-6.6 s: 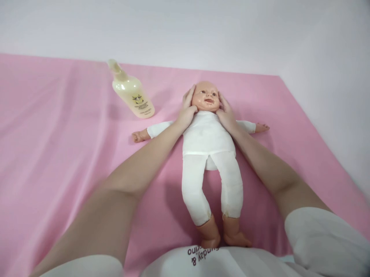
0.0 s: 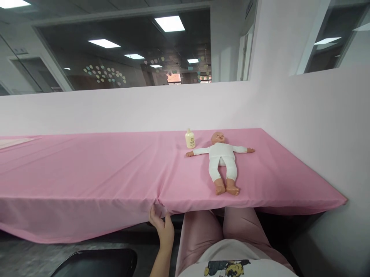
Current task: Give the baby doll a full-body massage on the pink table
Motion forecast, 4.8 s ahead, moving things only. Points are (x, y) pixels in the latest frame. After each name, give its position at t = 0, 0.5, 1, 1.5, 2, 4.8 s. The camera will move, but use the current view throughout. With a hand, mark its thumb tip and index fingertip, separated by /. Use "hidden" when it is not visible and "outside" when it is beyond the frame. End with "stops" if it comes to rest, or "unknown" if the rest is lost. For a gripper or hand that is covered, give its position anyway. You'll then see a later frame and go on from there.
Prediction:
white earbud case: hidden hidden (293, 264) (229, 204) (233, 207) hidden
left hand: (167, 211)/(153, 205) (174, 208)/(162, 201) (184, 208)/(179, 199) (229, 208)/(225, 199) (231, 211)/(228, 204) unknown

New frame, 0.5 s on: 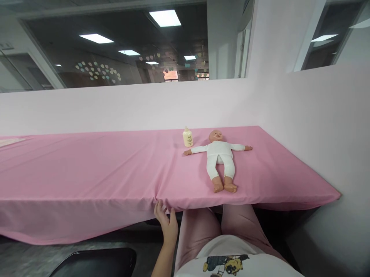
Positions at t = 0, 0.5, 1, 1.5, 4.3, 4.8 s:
white earbud case: hidden (289, 258) (227, 202) (230, 205) hidden hidden
left hand: (172, 207)/(160, 200) (182, 207)/(177, 198) (227, 206)/(223, 197) (228, 209)/(226, 202) unknown

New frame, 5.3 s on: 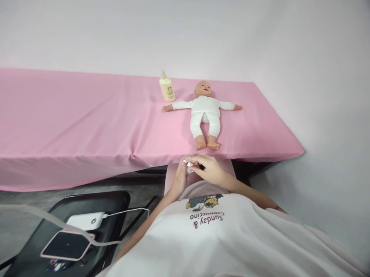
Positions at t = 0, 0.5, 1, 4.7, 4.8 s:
white earbud case: (187, 161) (188, 162) (188, 165) (193, 172) (185, 174)
left hand: (182, 161)/(192, 159) (181, 163)/(192, 159) (182, 166)/(189, 160) (192, 166)/(199, 166) (181, 164)/(191, 166)
right hand: (189, 167)/(183, 165) (190, 166)/(185, 166) (192, 166)/(191, 166) unknown

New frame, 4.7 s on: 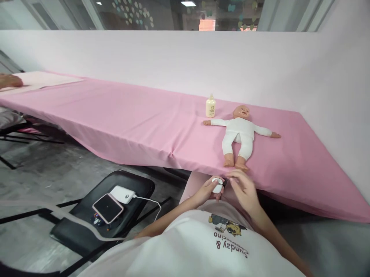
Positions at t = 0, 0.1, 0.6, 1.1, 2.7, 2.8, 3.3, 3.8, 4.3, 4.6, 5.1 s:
white earbud case: (217, 185) (211, 184) hidden hidden (122, 198) stops
smartphone in pink case: (108, 209) (108, 209) (108, 209) (108, 209) (78, 223) (78, 222) (145, 191) (187, 188) (193, 187) (198, 188) (200, 188)
left hand: (218, 179)/(223, 182) (208, 174)/(216, 179) (147, 178)/(146, 177) (131, 190)/(128, 190) (94, 213)/(86, 223) (96, 211)/(87, 219) (153, 191)/(150, 193) (189, 190)/(184, 188) (196, 189)/(193, 183) (201, 192)/(197, 186) (200, 197)/(198, 189)

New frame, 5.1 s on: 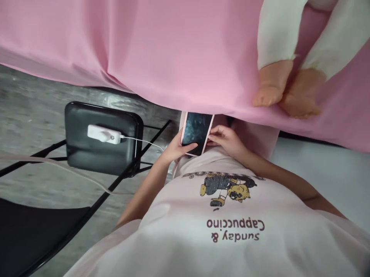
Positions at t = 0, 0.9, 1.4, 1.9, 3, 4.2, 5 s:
smartphone in pink case: (197, 132) (203, 134) (203, 133) (202, 133) (184, 129) (206, 126) (208, 127)
left hand: (197, 145)/(194, 128) (200, 149)/(199, 131) (201, 149)/(201, 130) (200, 148)/(198, 130) (191, 134)/(188, 128) (197, 122)/(207, 117) (195, 124)/(203, 114)
right hand: (205, 138)/(209, 135) (209, 142)/(214, 139) (209, 142)/(214, 139) (208, 140)/(213, 138) (194, 127)/(195, 122) (202, 135)/(206, 110) (206, 131)/(206, 112)

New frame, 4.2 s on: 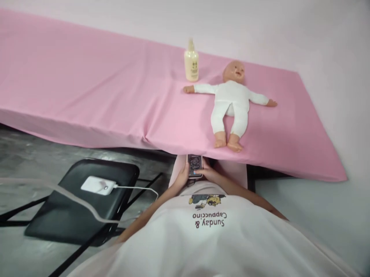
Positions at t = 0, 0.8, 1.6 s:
right hand: (192, 172)/(194, 156) (195, 168)/(195, 157) (195, 170)/(195, 163)

